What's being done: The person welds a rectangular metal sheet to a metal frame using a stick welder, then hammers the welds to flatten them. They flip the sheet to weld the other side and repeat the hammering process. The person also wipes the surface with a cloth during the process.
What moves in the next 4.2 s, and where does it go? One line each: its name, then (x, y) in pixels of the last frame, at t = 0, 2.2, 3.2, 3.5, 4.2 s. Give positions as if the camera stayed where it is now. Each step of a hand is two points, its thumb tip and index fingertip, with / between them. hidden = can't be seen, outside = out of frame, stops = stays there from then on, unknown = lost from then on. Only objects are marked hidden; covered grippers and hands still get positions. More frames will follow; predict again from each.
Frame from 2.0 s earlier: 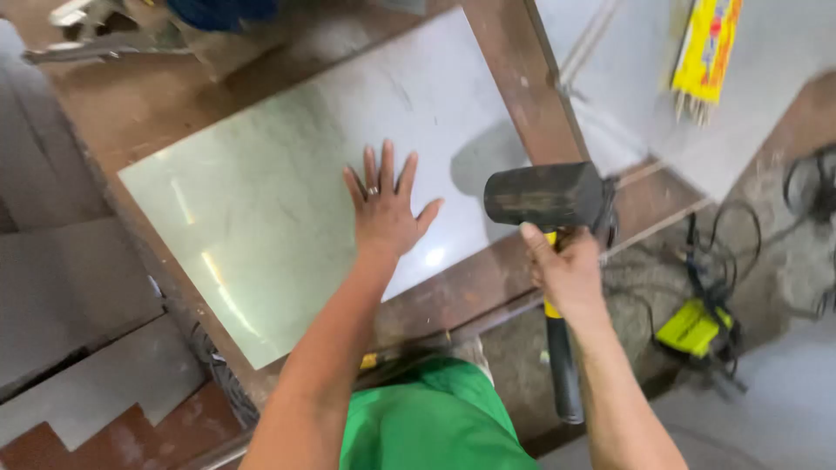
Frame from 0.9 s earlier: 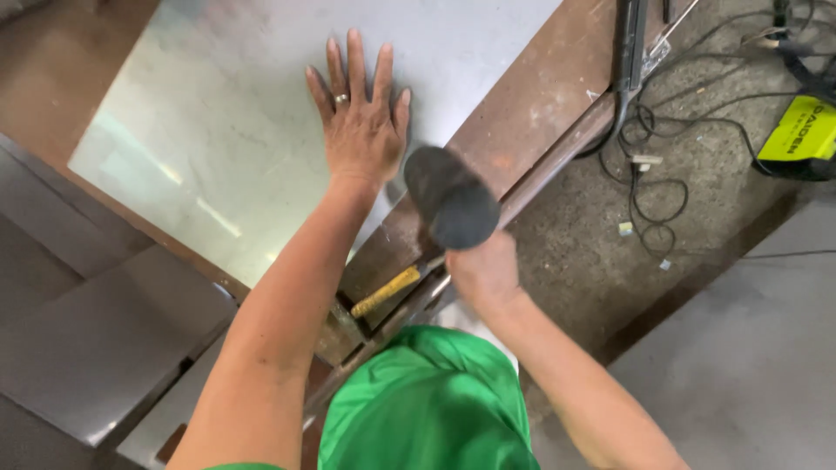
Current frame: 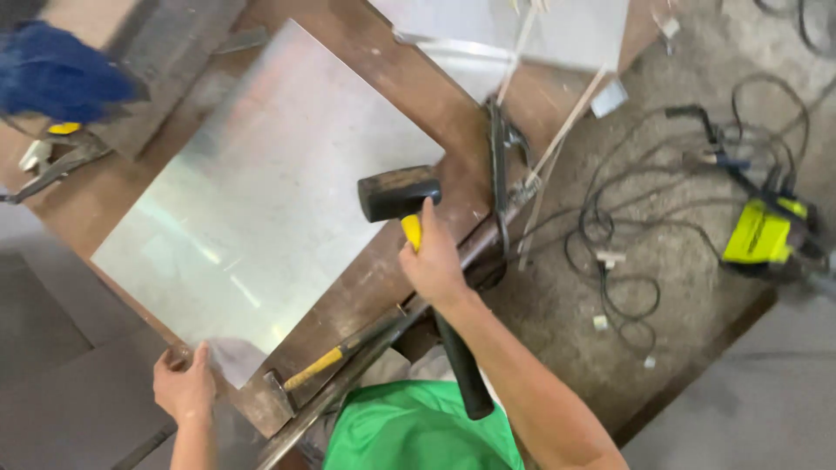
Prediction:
rectangular steel sheet panel: (268, 209) (204, 214) (260, 234) stops
black rubber mallet with yellow and black handle: (421, 248) (443, 31) stops
small steel hammer with yellow and black handle: (334, 355) (334, 355) (334, 355) (338, 355) (310, 358)
black electrode holder with welding rod: (503, 150) (503, 150) (503, 150) (509, 145) (597, 254)
right hand: (407, 244)/(430, 195) (318, 83)/(342, 64) (433, 184)/(451, 179) (484, 184)/(519, 167) (587, 272)/(588, 248)

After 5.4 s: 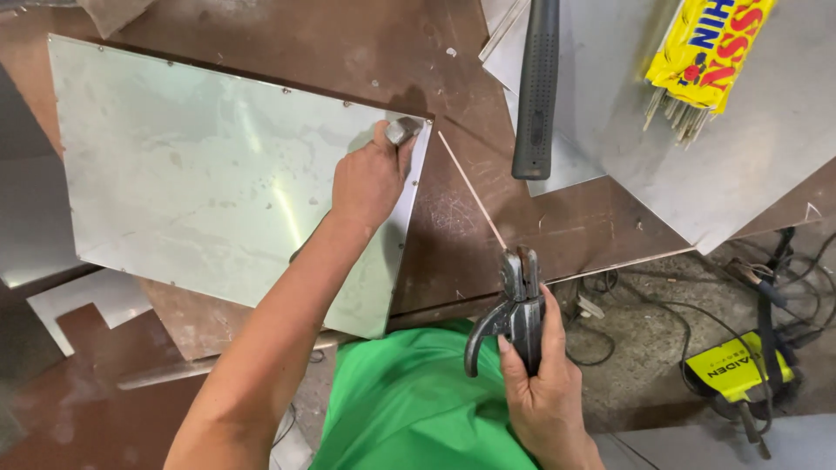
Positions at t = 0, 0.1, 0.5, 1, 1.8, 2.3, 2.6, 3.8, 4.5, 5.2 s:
small steel hammer with yellow and black handle: (366, 180) (364, 179) (362, 176) (362, 174) (359, 175) (360, 175) (360, 176) (313, 249) (319, 347) (362, 230)
black electrode holder with welding rod: (520, 313) (514, 302) (506, 281) (508, 278) (506, 275) (513, 282) (514, 286) outside outside outside
left hand: (412, 141)/(387, 142) (412, 141)/(387, 142) (411, 146)/(385, 143) (410, 146)/(387, 144) (407, 151)/(395, 138) (410, 146)/(385, 144) (411, 144)/(385, 144) (379, 197)/(358, 191) (366, 283)/(351, 270) (406, 174)/(386, 163)
right hand: (505, 342)/(547, 288) (500, 333)/(542, 281) (497, 324)/(537, 272) (497, 319)/(535, 269) (497, 320)/(535, 269) (500, 325)/(542, 275) (501, 326)/(541, 277) (435, 465)/(517, 429) outside (452, 466)/(547, 412)

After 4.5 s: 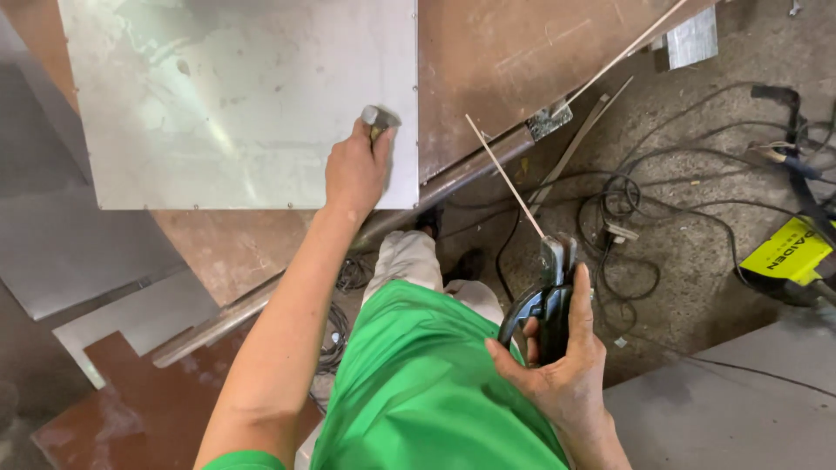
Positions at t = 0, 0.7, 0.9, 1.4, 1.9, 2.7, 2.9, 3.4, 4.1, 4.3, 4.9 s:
rectangular steel sheet panel: (248, 78) (248, 78) (248, 78) (248, 78) (248, 78) (248, 78) (248, 78) (248, 78) (263, 97) (264, 103) (270, 95)
small steel hammer with yellow and black handle: (355, 167) (369, 54) (372, 59) (370, 122) (369, 123) (365, 122) (364, 121) (365, 123) (369, 141) (366, 144) (238, 223)
black electrode holder with welding rod: (551, 300) (573, 181) (597, 163) (568, 154) (546, 145) (537, 138) (534, 139) (534, 141) (569, 134) (572, 143) (591, 184)
left hand: (389, 132)/(372, 131) (404, 10)/(384, 12) (406, 18)/(383, 25) (404, 73)/(381, 82) (408, 69)/(383, 76) (408, 68)/(384, 76) (408, 66)/(384, 74) (409, 66)/(384, 77) (426, 109)/(377, 90) (420, 110)/(374, 84) (244, 185)/(249, 205)
right hand: (495, 342)/(587, 263) (525, 240)/(609, 136) (545, 238)/(625, 115) (529, 220)/(586, 105) (511, 208)/(562, 96) (503, 202)/(550, 90) (503, 202)/(549, 91) (502, 203)/(548, 93) (525, 194)/(588, 90) (525, 206)/(588, 101) (537, 243)/(622, 144)

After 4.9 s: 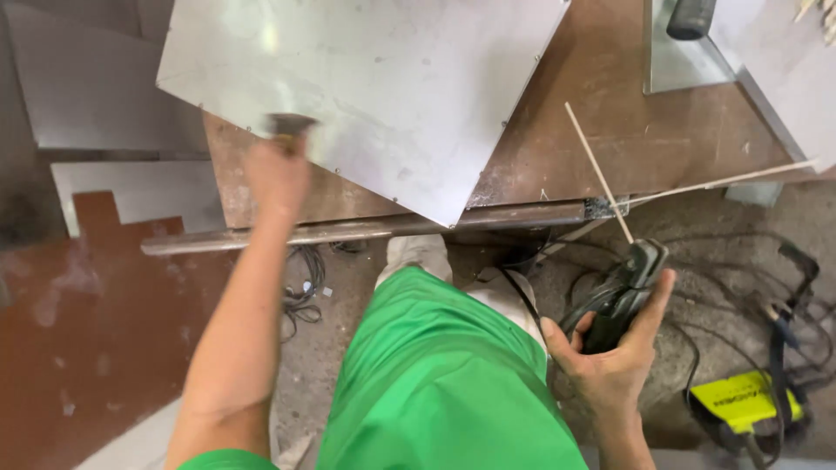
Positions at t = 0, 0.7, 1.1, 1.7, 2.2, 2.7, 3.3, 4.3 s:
rectangular steel sheet panel: (366, 59) (351, 44) (355, 49) (390, 39) (375, 38) (384, 55) (382, 69) (382, 69)
small steel hammer with yellow and black handle: (281, 163) (157, 123) (164, 160) (188, 151) (276, 202) (186, 170) (285, 147) (313, 153)
black electrode holder with welding rod: (623, 298) (481, 234) (527, 193) (487, 178) (499, 263) (459, 326) (362, 348) (342, 321)
left hand: (303, 131)/(298, 150) (176, 70)/(173, 79) (193, 110)/(193, 113) (228, 121)/(213, 120) (313, 160)/(292, 157) (211, 119)/(203, 136) (324, 154)/(322, 141) (370, 174)/(364, 152)
right hand: (549, 323)/(667, 276) (434, 232)/(487, 219) (471, 194)/(537, 185) (443, 199)/(536, 173) (465, 292)/(532, 232) (409, 326)/(454, 324) (310, 339)/(404, 340) (290, 324)/(377, 311)

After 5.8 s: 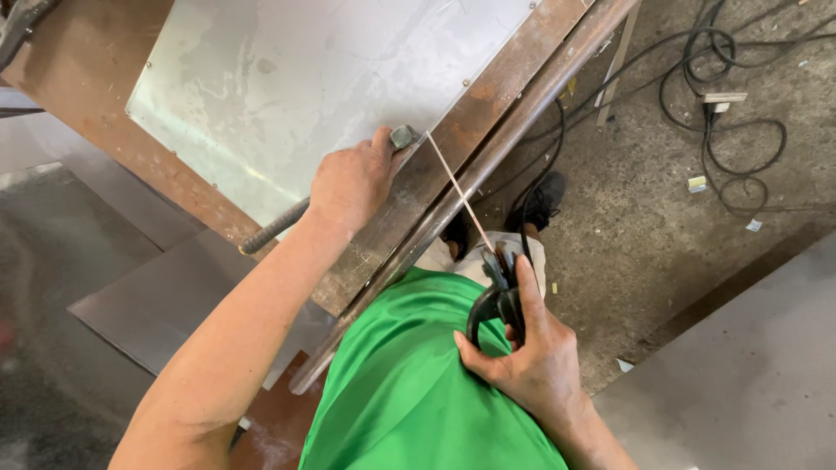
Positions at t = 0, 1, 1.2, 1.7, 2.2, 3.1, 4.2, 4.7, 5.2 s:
black electrode holder with welding rod: (504, 294) (500, 294) (499, 294) (500, 294) (500, 294) (686, 245) (706, 126) (707, 155) (511, 298)
right hand: (461, 338)/(528, 256) (458, 338)/(523, 255) (457, 337)/(521, 253) (458, 337)/(523, 253) (459, 336)/(522, 252) (588, 269)/(738, 215) (619, 154)/(770, 87) (608, 186)/(766, 127) (469, 341)/(537, 256)

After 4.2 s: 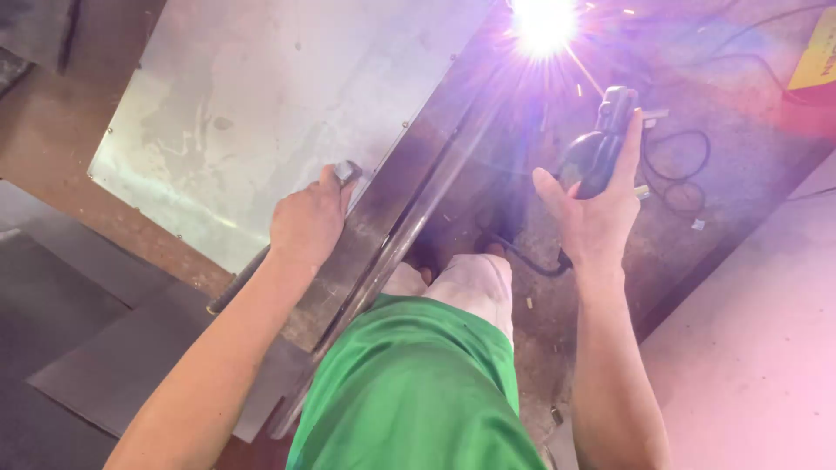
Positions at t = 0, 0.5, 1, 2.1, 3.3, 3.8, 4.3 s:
small steel hammer with yellow and black handle: (295, 228) (292, 231) (295, 233) (295, 233) (297, 234) (326, 232) (214, 217)
black electrode holder with welding rod: (602, 146) (604, 171) (462, 313) (454, 303) (469, 300) (541, 275) (629, 207)
left hand: (350, 187)/(325, 181) (350, 188)/(326, 187) (353, 190)/(328, 188) (345, 185)/(333, 189) (349, 191)/(327, 190) (351, 186)/(331, 191) (219, 181)/(211, 190)
right hand: (539, 175)/(644, 112) (533, 204)/(644, 144) (428, 358)/(479, 272) (421, 350)/(470, 263) (432, 348)/(488, 260) (505, 323)/(559, 225) (575, 265)/(650, 142)

